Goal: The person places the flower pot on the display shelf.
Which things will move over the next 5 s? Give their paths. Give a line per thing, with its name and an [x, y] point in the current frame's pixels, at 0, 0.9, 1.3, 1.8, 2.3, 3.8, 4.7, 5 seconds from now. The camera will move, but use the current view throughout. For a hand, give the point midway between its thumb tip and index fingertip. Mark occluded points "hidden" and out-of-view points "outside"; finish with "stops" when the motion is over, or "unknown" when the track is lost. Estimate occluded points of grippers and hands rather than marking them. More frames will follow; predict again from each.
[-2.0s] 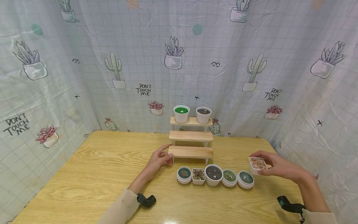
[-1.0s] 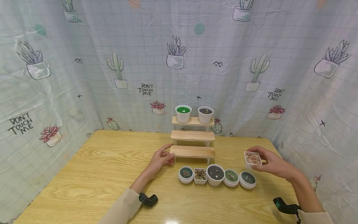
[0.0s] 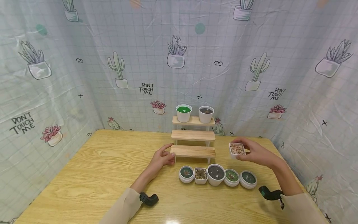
white square pot with pink pebbles: [237, 150] [222, 140] [215, 137] [207, 133] [200, 131] [186, 128] [180, 129] [180, 129]
right hand: [233, 150] [218, 140] [211, 137] [203, 133] [197, 131] [183, 128] [179, 129] [179, 129]

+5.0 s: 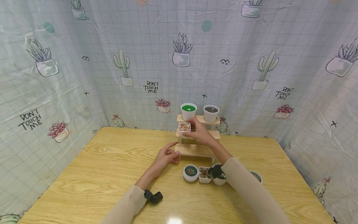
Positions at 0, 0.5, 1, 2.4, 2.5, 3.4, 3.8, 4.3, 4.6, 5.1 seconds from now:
right hand: [184, 128] [184, 127] [186, 127] [200, 126] [204, 125] [238, 148] [246, 156] [249, 162] [251, 165] [253, 172]

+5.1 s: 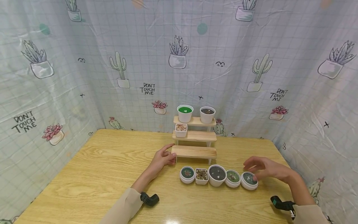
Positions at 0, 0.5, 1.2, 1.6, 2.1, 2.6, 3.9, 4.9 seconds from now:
small round white pot with teal top: [249, 180] [249, 180] [250, 180] [250, 180] [251, 177] [251, 174] [242, 162] [234, 148]
right hand: [249, 172] [250, 176] [249, 180] [250, 179] [250, 176] [250, 172] [241, 161] [231, 147]

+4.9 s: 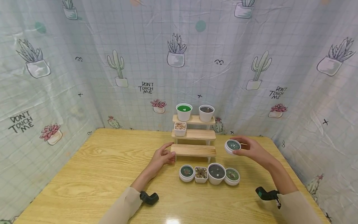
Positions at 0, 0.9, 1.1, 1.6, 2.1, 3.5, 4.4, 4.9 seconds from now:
small round white pot with teal top: [233, 146] [222, 136] [219, 134] [212, 132] [205, 131] [196, 129] stops
right hand: [231, 145] [220, 135] [217, 134] [210, 132] [203, 130] [196, 129] [196, 129] [204, 130]

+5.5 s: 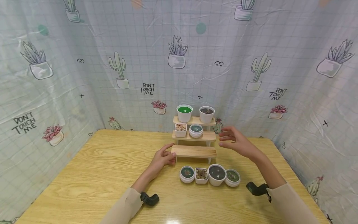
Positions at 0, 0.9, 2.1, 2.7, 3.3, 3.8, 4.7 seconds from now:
right hand: [220, 136] [228, 161] [228, 174] [228, 176] stops

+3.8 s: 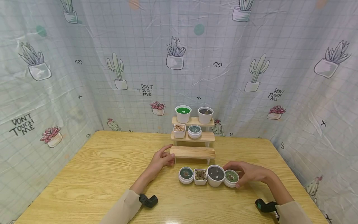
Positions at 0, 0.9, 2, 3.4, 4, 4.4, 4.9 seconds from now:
small round white pot with olive green top: [231, 178] [231, 178] [232, 177] [234, 175] [235, 170] [236, 168] [236, 164]
right hand: [228, 179] [228, 179] [228, 178] [231, 175] [232, 170] [233, 167] [233, 164]

